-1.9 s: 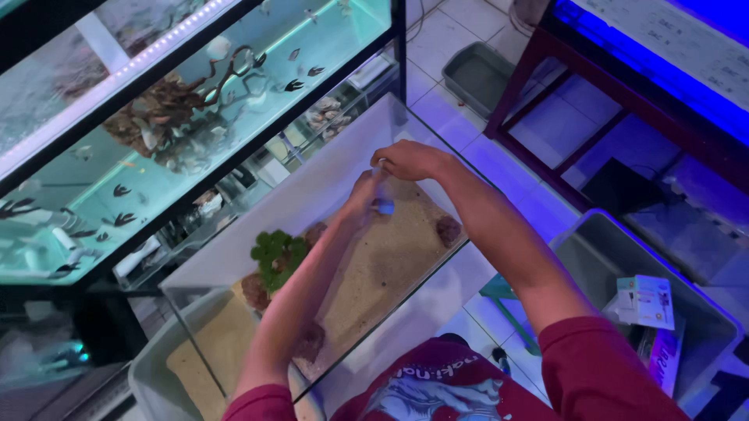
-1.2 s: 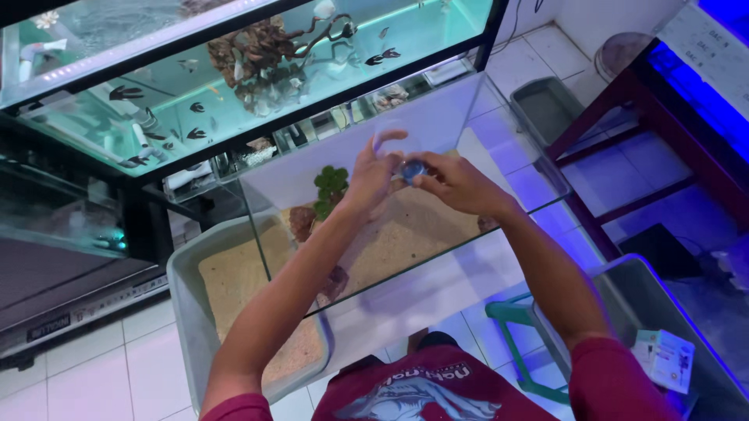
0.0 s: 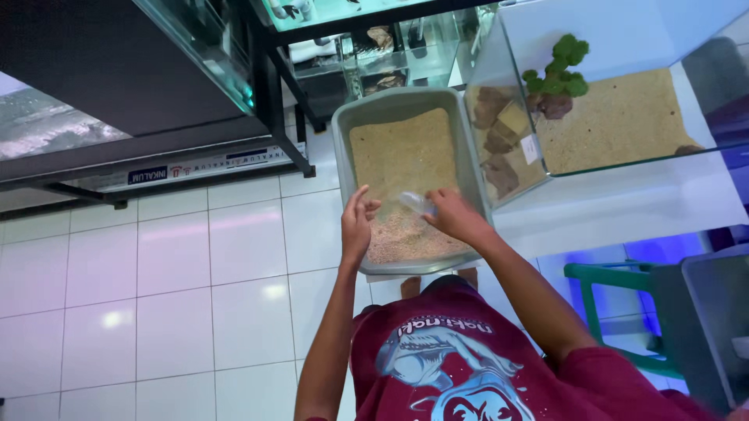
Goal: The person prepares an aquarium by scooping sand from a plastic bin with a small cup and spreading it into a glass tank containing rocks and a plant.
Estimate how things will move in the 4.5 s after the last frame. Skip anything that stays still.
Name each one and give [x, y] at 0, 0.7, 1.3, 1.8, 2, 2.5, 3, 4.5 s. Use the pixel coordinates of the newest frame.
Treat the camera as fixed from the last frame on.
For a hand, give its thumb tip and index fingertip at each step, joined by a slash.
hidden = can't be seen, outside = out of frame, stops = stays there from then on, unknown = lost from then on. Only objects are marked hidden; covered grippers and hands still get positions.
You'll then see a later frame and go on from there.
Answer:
clear plastic bottle scoop with blue cap: [418, 205] [380, 249] [406, 229] [443, 163] [500, 116] [727, 46] outside [601, 92]
left hand: [361, 203]/[367, 186] [361, 233]/[363, 207] [353, 196]/[381, 187] [393, 120]/[434, 112] [452, 72]/[494, 65] [656, 10]/[695, 8] [684, 4]/[719, 5] [605, 168]/[599, 170]
right hand: [427, 217]/[427, 197] [389, 251]/[391, 254] [422, 223]/[418, 232] [473, 150]/[460, 172] [533, 106]/[529, 135] outside/[739, 74] outside [612, 101]/[612, 102]

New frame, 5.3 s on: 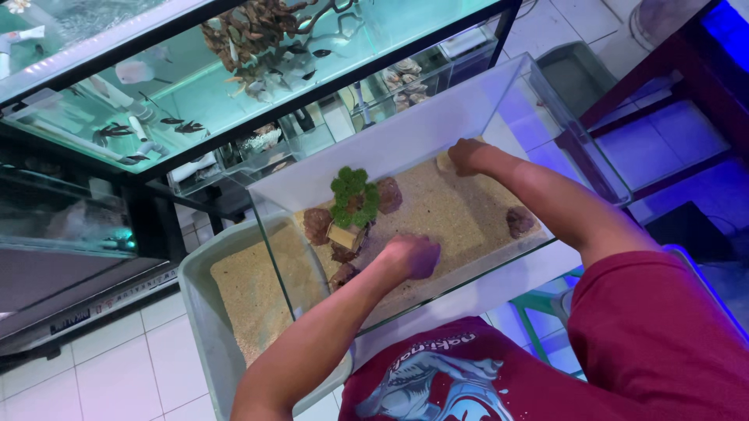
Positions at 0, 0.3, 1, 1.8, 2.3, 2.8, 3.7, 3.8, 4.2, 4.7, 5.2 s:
clear plastic bottle scoop with blue cap: [448, 163] [463, 161] [464, 155] [481, 153] [480, 159] [454, 174] [456, 186] [450, 188] [416, 215] [286, 341] [235, 364]
left hand: [425, 264]/[428, 260] [422, 261]/[428, 258] [424, 263]/[428, 259] [423, 260]/[426, 260] [423, 260]/[427, 256] [424, 259]/[426, 256] [417, 204]/[420, 173] [418, 169]/[420, 154] [400, 179]/[420, 196] [266, 290]/[289, 300] [201, 364]/[221, 350]
right hand: [460, 174]/[460, 163] [469, 176]/[471, 163] [470, 167]/[476, 158] [486, 163]/[489, 151] [483, 168]/[490, 163] [463, 183]/[467, 174] [440, 164]/[442, 167] [447, 170]/[445, 171] [423, 232]/[417, 186] [284, 352]/[277, 314] [261, 375]/[234, 351]

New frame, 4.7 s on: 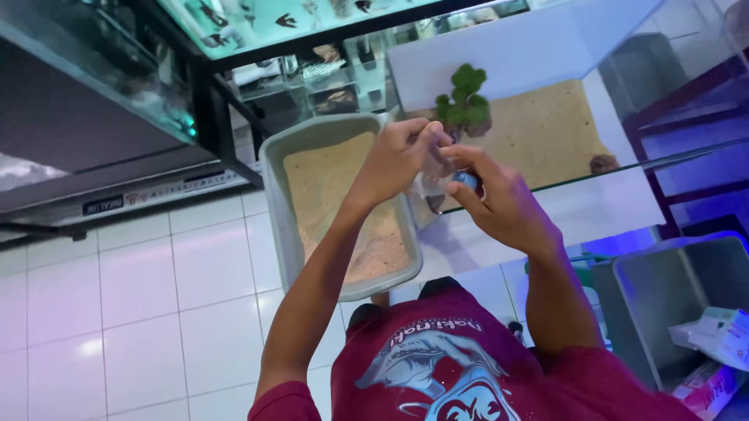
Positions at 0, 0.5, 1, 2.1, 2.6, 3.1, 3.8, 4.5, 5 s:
clear plastic bottle scoop with blue cap: [442, 178] [328, 232] [359, 149] [346, 260] [328, 258] [346, 187] [583, 73] [596, 67] [607, 49]
left hand: [438, 120]/[445, 144] [294, 227]/[307, 222] [321, 259]/[324, 252] [307, 256]/[314, 245] [273, 235]/[303, 222] [304, 153]/[338, 142] [536, 49]/[560, 49] [516, 133]/[516, 104] [538, 113]/[544, 86]
right hand: [445, 183]/[443, 147] [349, 248]/[331, 218] [354, 159]/[353, 154] [359, 271]/[358, 268] [345, 250]/[331, 246] [365, 174]/[349, 161] [619, 64]/[585, 62] [619, 52]/[597, 54] [629, 45]/[606, 47]

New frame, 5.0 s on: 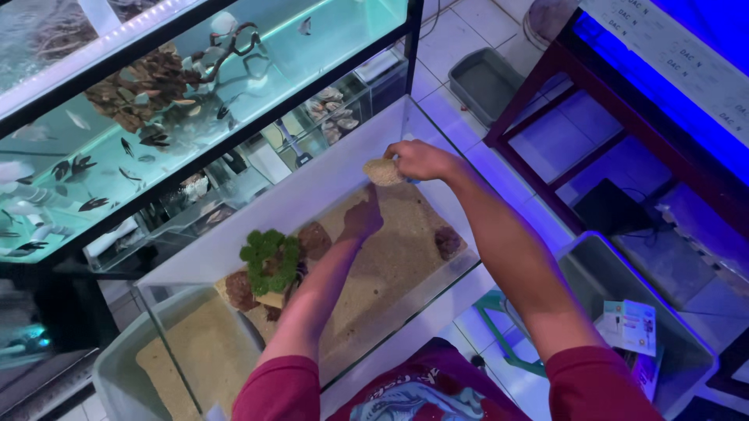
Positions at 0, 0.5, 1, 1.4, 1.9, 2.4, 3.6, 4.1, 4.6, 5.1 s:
clear plastic bottle scoop with blue cap: [385, 172] [387, 168] [386, 169] [389, 174] [388, 173] [389, 176] [388, 183] [387, 183] [388, 185] [399, 215]
left hand: [373, 216]/[371, 188] [394, 203]/[394, 197] [400, 203]/[398, 196] [389, 208]/[380, 216] [388, 212]/[372, 188] [420, 203]/[408, 195] [395, 209]/[388, 206] [417, 229]/[422, 212] [404, 215]/[402, 199] [379, 270]/[377, 271]
right hand: [397, 168]/[385, 166] [403, 163]/[389, 157] [401, 162]/[390, 156] [401, 164]/[393, 162] [403, 164]/[397, 166] [403, 166]/[401, 172] [400, 174]/[406, 179] [399, 174]/[403, 180] [399, 174]/[405, 181] [409, 202]/[401, 205]

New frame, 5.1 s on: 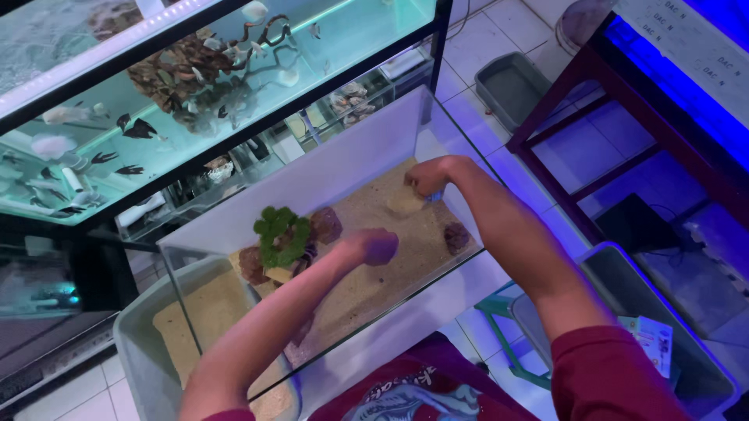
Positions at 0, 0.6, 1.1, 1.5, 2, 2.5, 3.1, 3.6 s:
clear plastic bottle scoop with blue cap: [408, 201] [401, 193] [405, 188] [401, 192] [376, 214] [369, 211] [399, 185] [399, 189]
left hand: [385, 253]/[382, 255] [345, 281]/[343, 286] [336, 264]/[337, 272] [338, 265]/[341, 264] [336, 266]/[339, 263] [332, 270]/[331, 271] [330, 268]/[327, 268] [330, 275]/[335, 283]
right hand: [420, 189]/[412, 192] [404, 191]/[406, 190] [412, 187]/[412, 181] [412, 187]/[416, 187] [385, 206]/[382, 200] [374, 203]/[371, 196] [407, 182]/[406, 171] [402, 187]/[412, 181]

